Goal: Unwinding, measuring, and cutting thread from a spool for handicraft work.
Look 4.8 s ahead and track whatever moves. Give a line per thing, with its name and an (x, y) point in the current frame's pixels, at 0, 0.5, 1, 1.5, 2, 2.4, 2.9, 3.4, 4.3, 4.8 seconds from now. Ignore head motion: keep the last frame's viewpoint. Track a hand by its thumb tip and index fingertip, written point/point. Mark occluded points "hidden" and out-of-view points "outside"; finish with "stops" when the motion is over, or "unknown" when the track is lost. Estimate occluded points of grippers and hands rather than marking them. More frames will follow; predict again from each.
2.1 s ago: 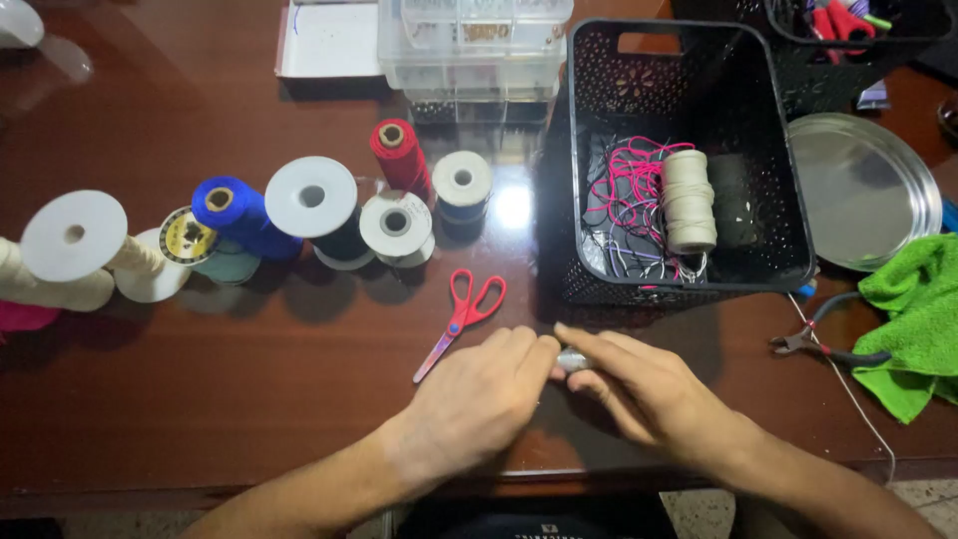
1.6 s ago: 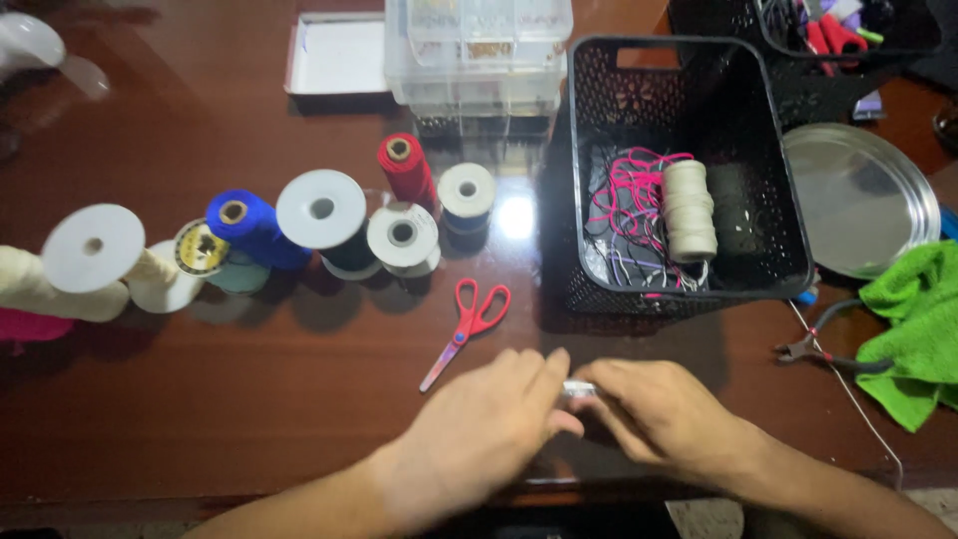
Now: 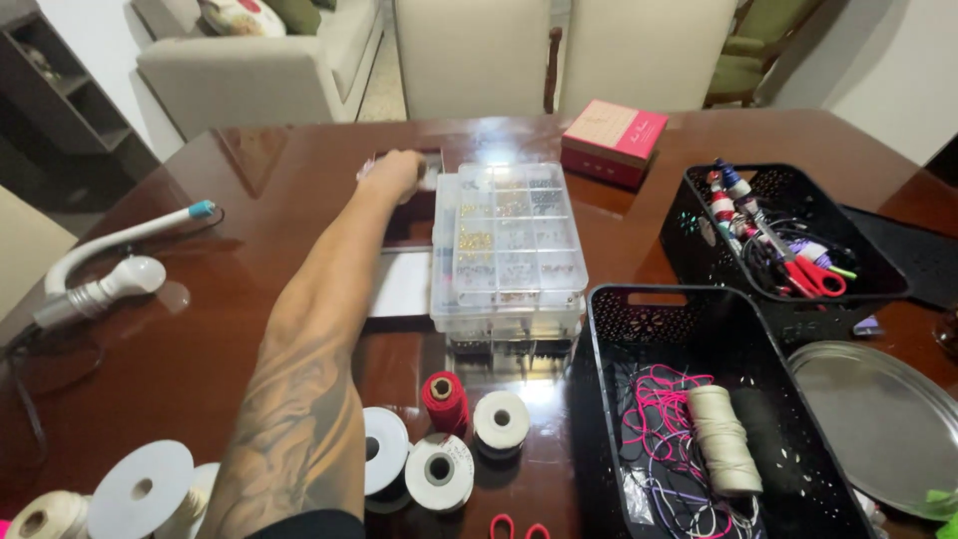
cream thread spool: (723, 439) (723, 439) (723, 439) (723, 439) (723, 439) (723, 439) (723, 439) (673, 485) hidden hidden
red-handled craft scissors: (516, 529) (516, 529) (516, 529) (516, 529) outside outside outside stops
black perforated basket with cords: (704, 419) (704, 419) (704, 419) (704, 419) (704, 419) (704, 419) (655, 485) (658, 481) (653, 449) (660, 433)
left hand: (420, 182)/(420, 176) (413, 182)/(431, 186) (390, 224)/(389, 217) outside outside outside outside outside outside outside/(647, 526)

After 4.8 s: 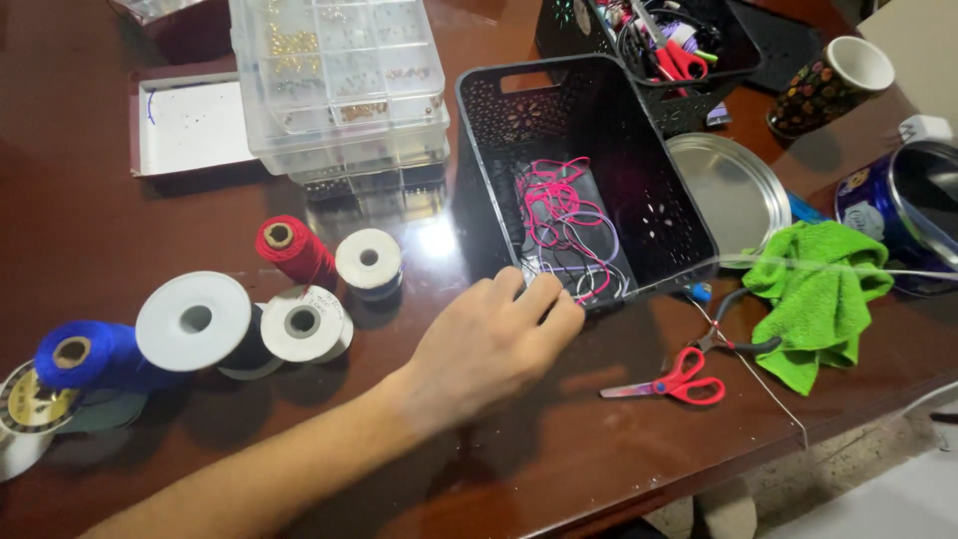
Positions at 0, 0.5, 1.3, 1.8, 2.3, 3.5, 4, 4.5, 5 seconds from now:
cream thread spool: hidden hidden (564, 331) hidden (693, 474) outside outside outside outside
black perforated basket with cords: (581, 187) (595, 232) stops
left hand: (548, 336)/(560, 311) (558, 400)/(563, 306) (522, 384)/(524, 244) unknown
right hand: (780, 119)/(720, 26) outside/(902, 95) (670, 366)/(600, 319) (779, 505)/(741, 440) (734, 47)/(713, 13) (587, 498)/(561, 474) (598, 467)/(580, 450) (598, 532)/(571, 512) outside/(524, 525)

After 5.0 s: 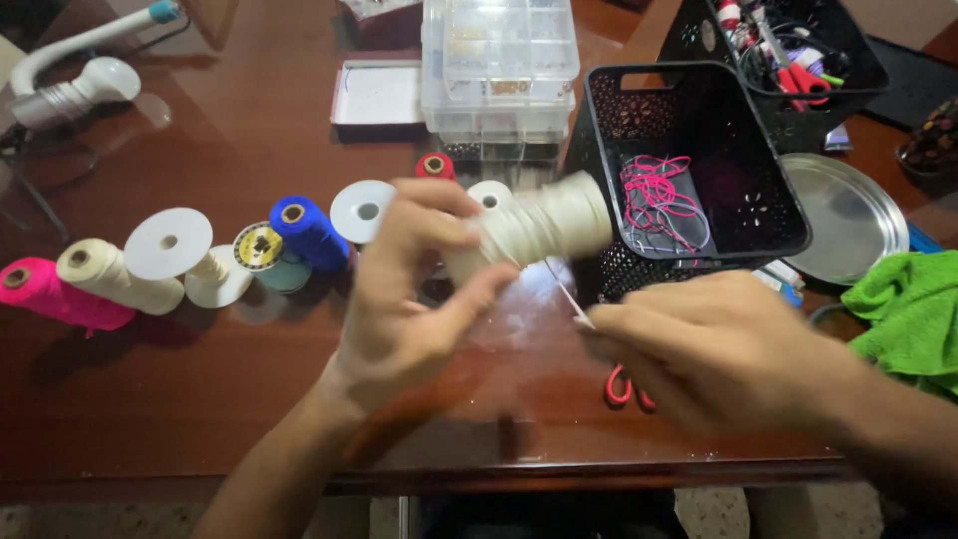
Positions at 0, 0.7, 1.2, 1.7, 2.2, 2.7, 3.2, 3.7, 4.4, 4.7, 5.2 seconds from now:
cream thread spool: (531, 228) (519, 323) (517, 336) (536, 334) (531, 343) (530, 356) (525, 351) (529, 359) (531, 353) (532, 354) (524, 334)
left hand: (510, 296)/(468, 250) (507, 352)/(482, 318) (508, 372)/(500, 333) (522, 385)/(533, 347) (518, 334)/(526, 324) (523, 350)/(521, 334) (516, 343)/(521, 327) (523, 342)/(524, 332) (526, 347)/(517, 334) (526, 348)/(525, 329) (524, 371)/(529, 295)
right hand: (614, 346)/(589, 321) (603, 391)/(587, 372) (579, 354)/(565, 346) (579, 343)/(586, 293) (575, 345)/(574, 320) (562, 342)/(559, 323) (562, 343)/(559, 321) (564, 344)/(563, 320) (559, 347)/(555, 324) (570, 339)/(567, 325) (591, 328)/(588, 318)

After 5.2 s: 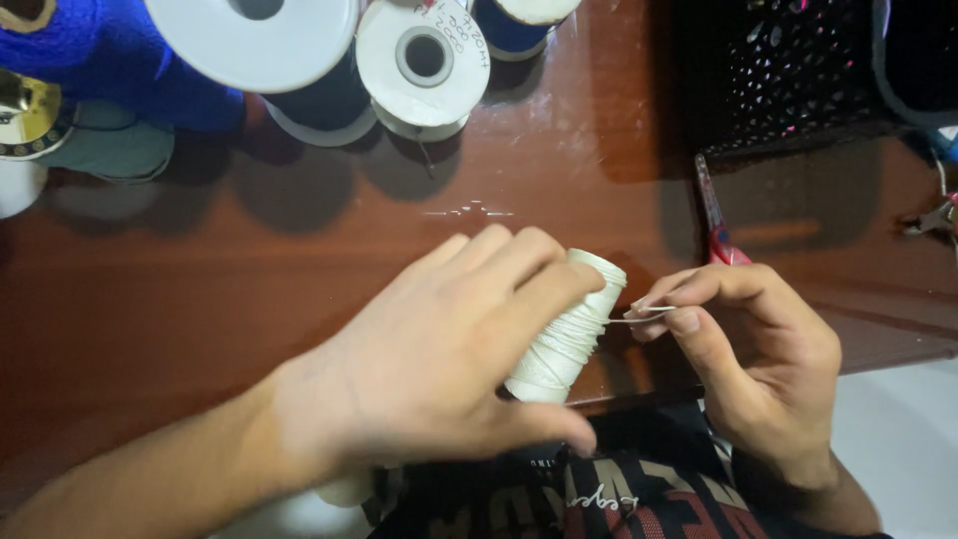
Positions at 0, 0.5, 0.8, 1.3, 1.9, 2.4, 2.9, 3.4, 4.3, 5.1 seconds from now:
cream thread spool: (569, 328) (581, 298) (586, 265) (609, 384) (606, 375) (630, 399) (634, 391) (611, 367) (628, 362) (656, 414)
left hand: (580, 435)/(601, 284) (540, 363)/(537, 234) (517, 315)/(524, 227) (529, 414)/(585, 318) (531, 411)/(608, 339) (513, 448)/(652, 431) (578, 463)/(656, 416) (576, 418)/(618, 336) (581, 410)/(607, 353) (544, 478)/(662, 475)
right hand: (681, 313)/(677, 291) (738, 308)/(721, 307) (809, 329)/(779, 330) (665, 264)/(655, 235) (749, 226)/(747, 198) (669, 198)/(658, 188) (662, 193)/(654, 181) (736, 179)/(741, 164) (629, 179)/(627, 165) (598, 147)/(586, 132)

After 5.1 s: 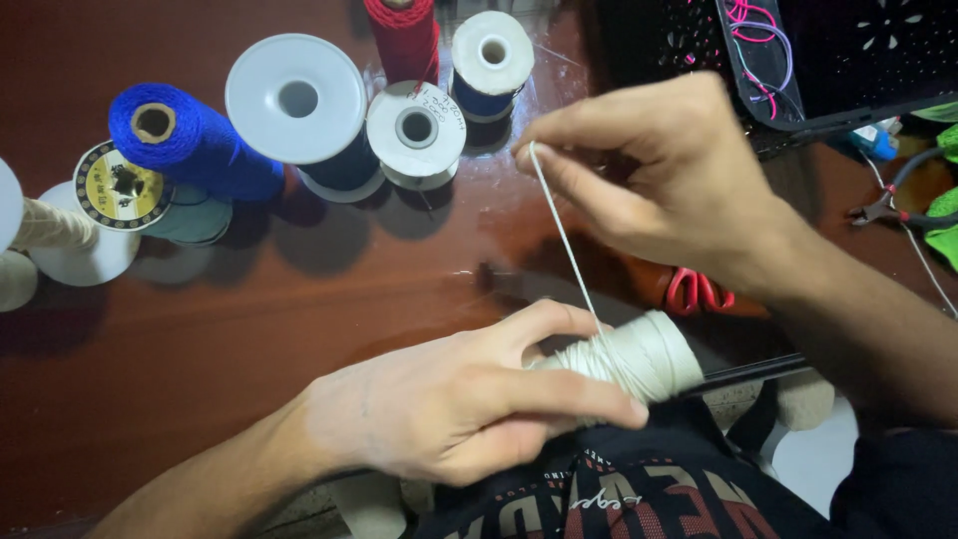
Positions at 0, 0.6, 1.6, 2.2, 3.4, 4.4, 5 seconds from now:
cream thread spool: (617, 370) (548, 275) (573, 314) (558, 285) (590, 282) (581, 314) (582, 305)
left hand: (529, 441)/(625, 420) (466, 348)/(560, 298) (539, 388)/(583, 360) (529, 371)/(581, 322) (561, 340)/(609, 296) (558, 330)/(583, 299) (558, 349)/(594, 310)
right hand: (544, 154)/(533, 144) (599, 314)/(598, 299) (677, 364)/(646, 324) (665, 316)/(659, 297) (642, 303)/(642, 274) (637, 306)/(641, 258) (632, 304)/(635, 240)

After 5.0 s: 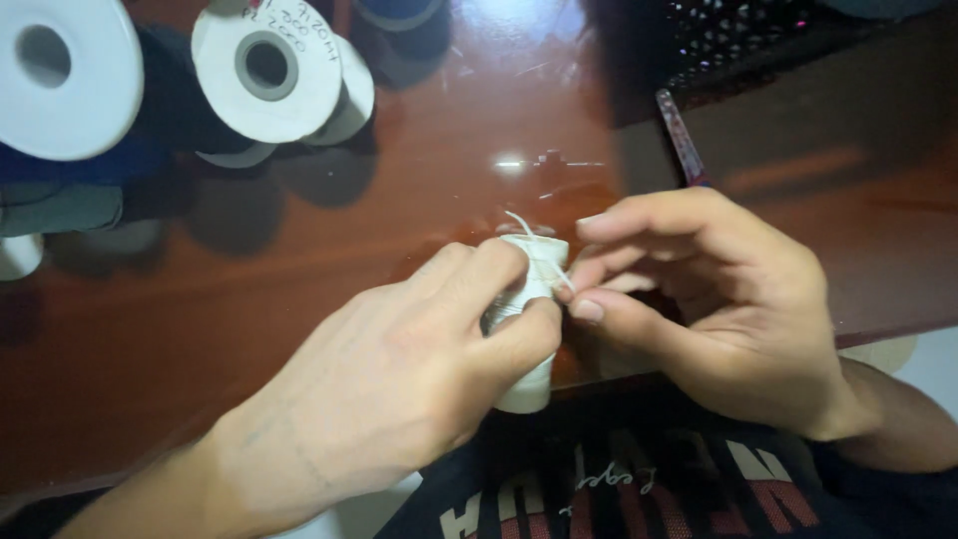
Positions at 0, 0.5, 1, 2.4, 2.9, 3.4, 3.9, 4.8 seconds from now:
cream thread spool: (528, 319) (526, 333) (523, 344) (495, 322) (499, 338) (499, 253) (496, 313) hidden
left hand: (498, 380)/(539, 330) (509, 365)/(525, 317) (513, 353)/(511, 316) (476, 330)/(472, 314) (505, 328)/(492, 302) (487, 338)/(472, 292) (473, 327)/(484, 268) (436, 356)/(429, 325)
right hand: (599, 308)/(599, 226) (584, 314)/(581, 238) (583, 311)/(579, 241) (547, 312)/(526, 265) (544, 298)/(526, 278) (540, 285)/(536, 278) (544, 291)/(538, 266) (542, 303)/(536, 258)

